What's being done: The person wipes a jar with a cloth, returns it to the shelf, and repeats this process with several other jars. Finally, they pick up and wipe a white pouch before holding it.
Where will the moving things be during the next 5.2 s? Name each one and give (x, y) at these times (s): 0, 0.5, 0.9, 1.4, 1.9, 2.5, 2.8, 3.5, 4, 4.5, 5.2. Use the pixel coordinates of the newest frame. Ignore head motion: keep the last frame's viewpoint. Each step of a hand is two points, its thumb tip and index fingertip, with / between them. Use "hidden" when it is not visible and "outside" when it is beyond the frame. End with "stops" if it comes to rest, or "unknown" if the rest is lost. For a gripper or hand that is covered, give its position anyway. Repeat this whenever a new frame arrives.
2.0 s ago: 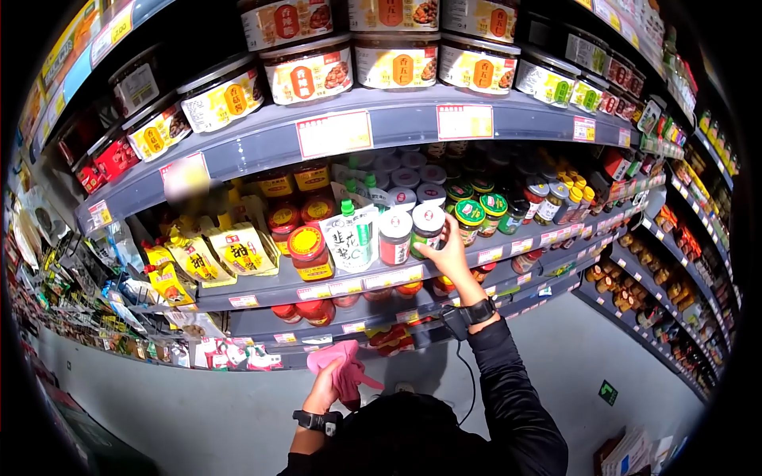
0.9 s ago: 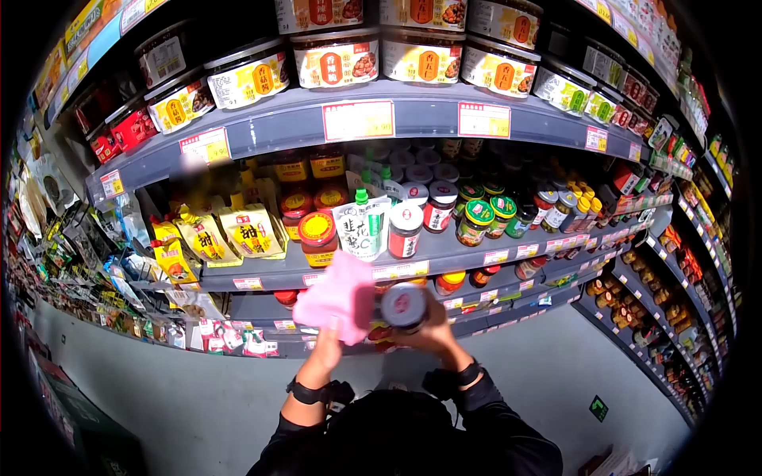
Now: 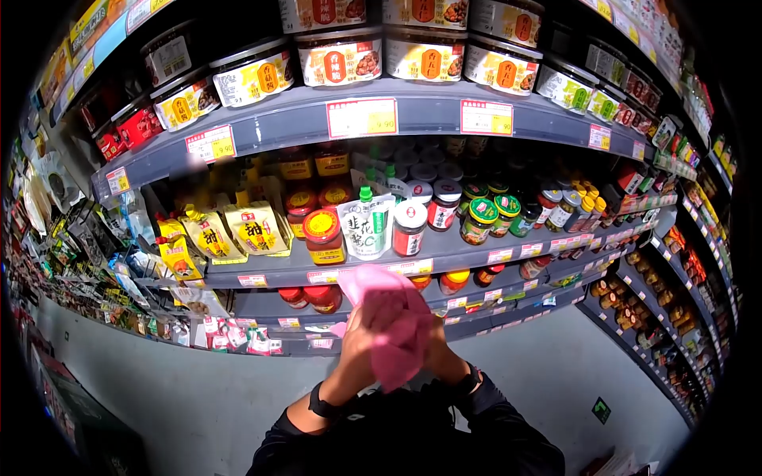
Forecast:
pink cloth: (391, 317) (355, 307) (387, 318) (351, 299) (352, 294) (390, 297) (395, 297) (334, 332) (326, 348) (334, 351) (336, 352)
white-lidded jar with green label: (405, 315) (405, 321) (417, 293) (381, 300) (372, 341) (425, 319) (434, 318) (456, 224) (443, 222) stops
left hand: (400, 325)/(398, 304) (347, 311)/(374, 290) (404, 322)/(392, 300) (344, 299)/(371, 288) (363, 302)/(369, 295) (384, 287)/(407, 291) (393, 288)/(415, 294) (315, 310)/(336, 306) (304, 328)/(326, 324) (318, 330)/(337, 327) (318, 332)/(341, 332)
right hand: (380, 353)/(388, 313) (389, 338)/(397, 300) (413, 306)/(412, 283) (391, 312)/(391, 279) (362, 355)/(369, 321) (392, 339)/(417, 300) (413, 350)/(427, 304) (447, 238)/(462, 214) (437, 233)/(456, 209) (438, 232)/(457, 199) (435, 229)/(462, 193)

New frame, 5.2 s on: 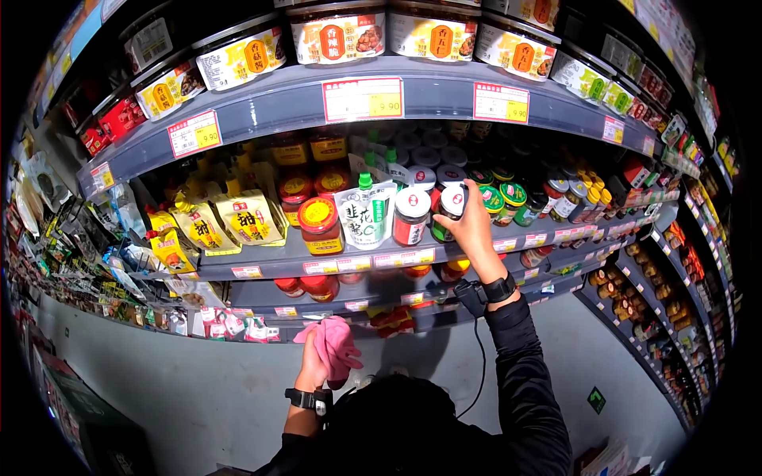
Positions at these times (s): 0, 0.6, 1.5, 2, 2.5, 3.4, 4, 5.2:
pink cloth: (335, 346) (337, 347) (336, 352) (343, 353) (362, 313) (350, 299) (390, 296) (343, 290)
white-lidded jar with red label: (411, 215) (411, 215) (418, 214) (420, 216) (414, 286) (393, 303) hidden (400, 280)
left hand: (316, 325)/(340, 325) (316, 326)/(342, 326) (319, 332)/(341, 331) (330, 332)/(350, 333) (334, 299)/(364, 284) (348, 298)/(347, 283) (393, 308)/(388, 288) (351, 286)/(362, 283)
right hand: (438, 218)/(467, 180) (451, 208)/(473, 169) (412, 224)/(432, 184) (412, 227)/(433, 184) (400, 289)/(436, 245) (384, 321)/(400, 284) (377, 326)/(382, 295) (377, 293)/(387, 270)

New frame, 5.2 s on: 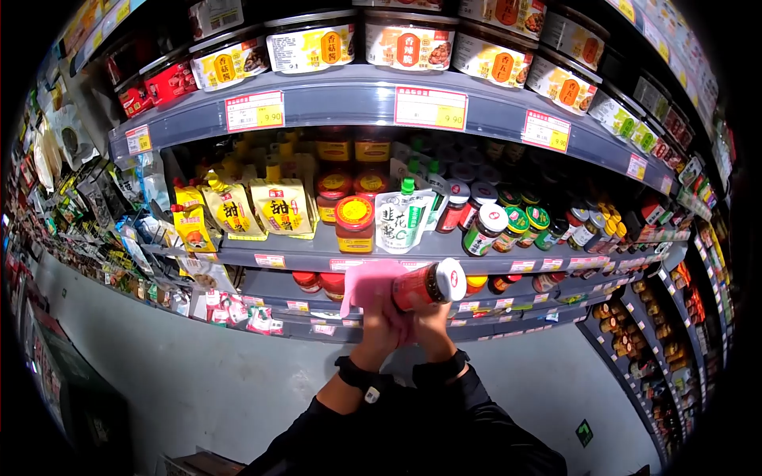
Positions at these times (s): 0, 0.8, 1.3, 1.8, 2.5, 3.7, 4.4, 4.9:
pink cloth: (370, 289) (392, 331) (356, 300) (345, 316) (340, 324) (352, 333) (340, 338) (368, 314)
white-lidded jar with red label: (427, 286) (413, 301) (417, 297) (448, 229) (453, 229) (464, 229) stops
white pouch with green spout: (402, 219) (402, 219) (402, 219) (402, 219) (402, 219) (402, 219) (410, 220) (416, 287)
left hand: (380, 286)/(390, 285) (378, 290)/(395, 283) (381, 291)/(381, 283) (349, 299)/(355, 292) (338, 309)/(337, 299) (350, 318)/(349, 306) (338, 324)/(332, 312) (367, 334)/(385, 288)
right hand: (406, 295)/(417, 275) (401, 324)/(425, 275) (412, 315)/(416, 283) (446, 231)/(451, 204) (447, 233)/(452, 200) (459, 233)/(465, 207) (426, 210)/(435, 204) (440, 260)/(446, 258)

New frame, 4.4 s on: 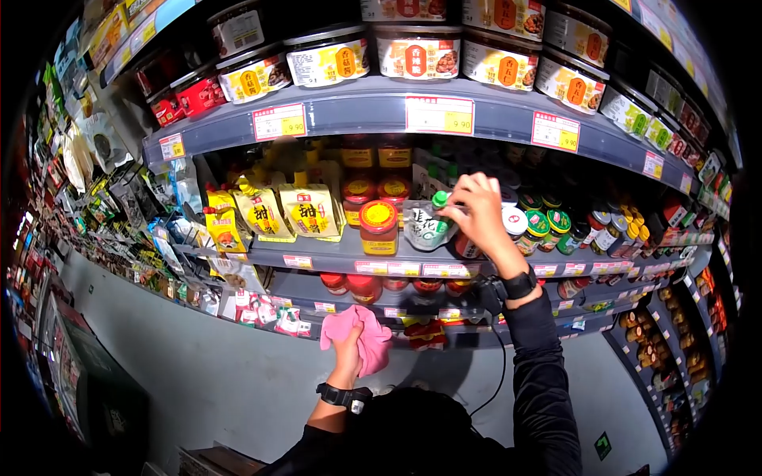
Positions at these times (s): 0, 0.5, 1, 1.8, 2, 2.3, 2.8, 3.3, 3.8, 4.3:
pink cloth: (361, 337) (386, 312) (391, 320) (433, 277) (434, 281) (417, 281) (416, 304) (393, 319) (403, 315) (404, 272)
white pouch with green spout: (429, 223) (432, 287) (445, 297) (471, 273) (474, 269) (458, 272) (457, 277) (433, 278) (434, 269) hidden
left hand: (360, 323)/(355, 311) (383, 330)/(404, 288) (426, 323)/(421, 292) (451, 303)/(453, 286) (446, 311)/(450, 296) (438, 305)/(441, 287) (439, 322)/(442, 304) (399, 306)/(406, 290) (420, 331)/(424, 311) (434, 303)/(433, 291)
right hand: (443, 212)/(452, 207) (454, 261)/(461, 259) (481, 279)/(444, 270) (472, 272)/(437, 268) (482, 268)/(443, 265) (472, 270)/(429, 273) (488, 272)/(461, 255) (474, 256)/(446, 249) (465, 262)/(426, 254) (443, 281)/(410, 274)

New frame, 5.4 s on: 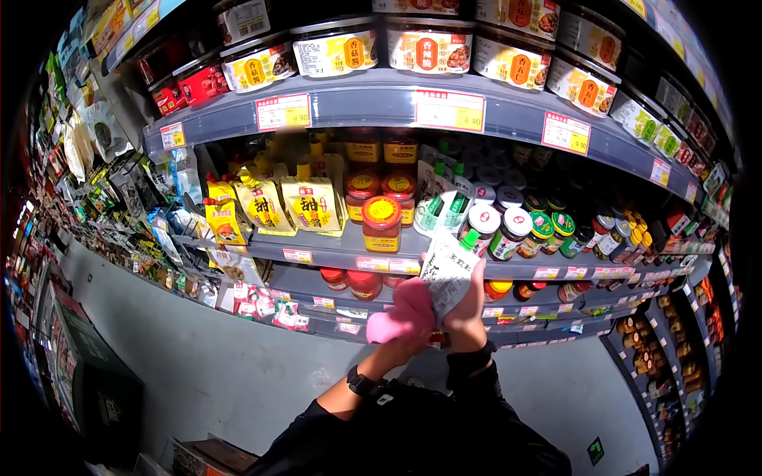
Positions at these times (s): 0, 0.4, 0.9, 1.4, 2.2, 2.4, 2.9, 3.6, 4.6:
pink cloth: (404, 314) (388, 311) (358, 301) (378, 293) (398, 346) (393, 355) (394, 353) (374, 352) (374, 349)
white pouch with green spout: (449, 273) (431, 274) (427, 293) (404, 324) (426, 296) (410, 304) (433, 272) (423, 222) (428, 220)
white pouch with green spout: (431, 212) (431, 212) (431, 212) (431, 212) (431, 212) (431, 212) (431, 212) hidden (449, 163)
left hand: (423, 333)/(428, 318) (393, 301)/(402, 284) (350, 286)/(362, 277) (393, 288)/(402, 278) (393, 327)/(396, 304) (371, 320)/(387, 303) (396, 326)/(409, 320) (375, 325)/(387, 325) (378, 325)/(386, 327)
right hand: (483, 258)/(446, 245) (453, 267)/(438, 252) (432, 288)/(433, 275) (408, 321)/(407, 315) (447, 283)/(439, 272) (439, 304)/(435, 272) (440, 266)/(446, 250) (431, 195)/(442, 182) (480, 159)/(473, 155)

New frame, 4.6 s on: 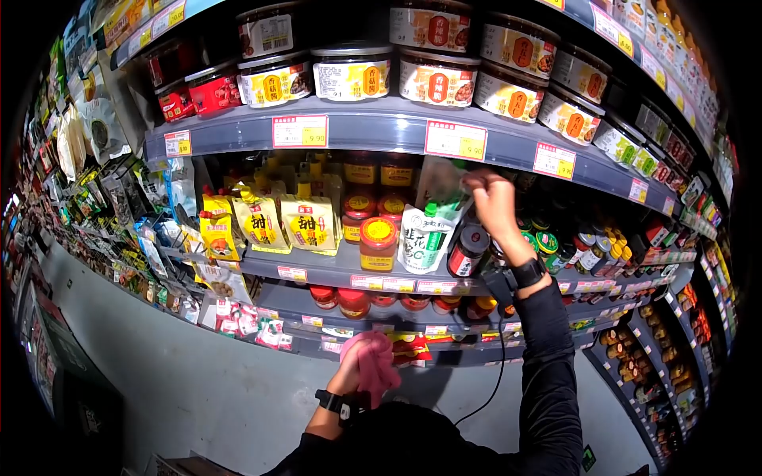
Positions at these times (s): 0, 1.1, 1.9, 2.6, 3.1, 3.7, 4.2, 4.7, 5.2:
pink cloth: (373, 363) (416, 313) (417, 283) (388, 328) (356, 285) (397, 308) (359, 332) (400, 308) (376, 339)
white pouch with green spout: (425, 239) (420, 265) (435, 234) stops
white pouch with green spout: (443, 187) (500, 289) (501, 300) (430, 304) (405, 314) (420, 293) (418, 297) (420, 282) (426, 285)
left hand: (376, 340)/(384, 342) (411, 284)/(425, 282) (420, 252)/(434, 257) (397, 319)/(407, 315) (386, 304)/(386, 300) (412, 336)/(410, 313) (343, 329)/(357, 309) (427, 331)/(425, 303) (360, 322)/(374, 312)
right hand: (474, 183)/(468, 180) (541, 273)/(541, 273) (538, 288)/(537, 288) (481, 290)/(447, 273) (445, 287)/(402, 284) (446, 280)/(406, 274) (457, 273)/(422, 264) (445, 279)/(416, 277) (472, 263)/(432, 250)

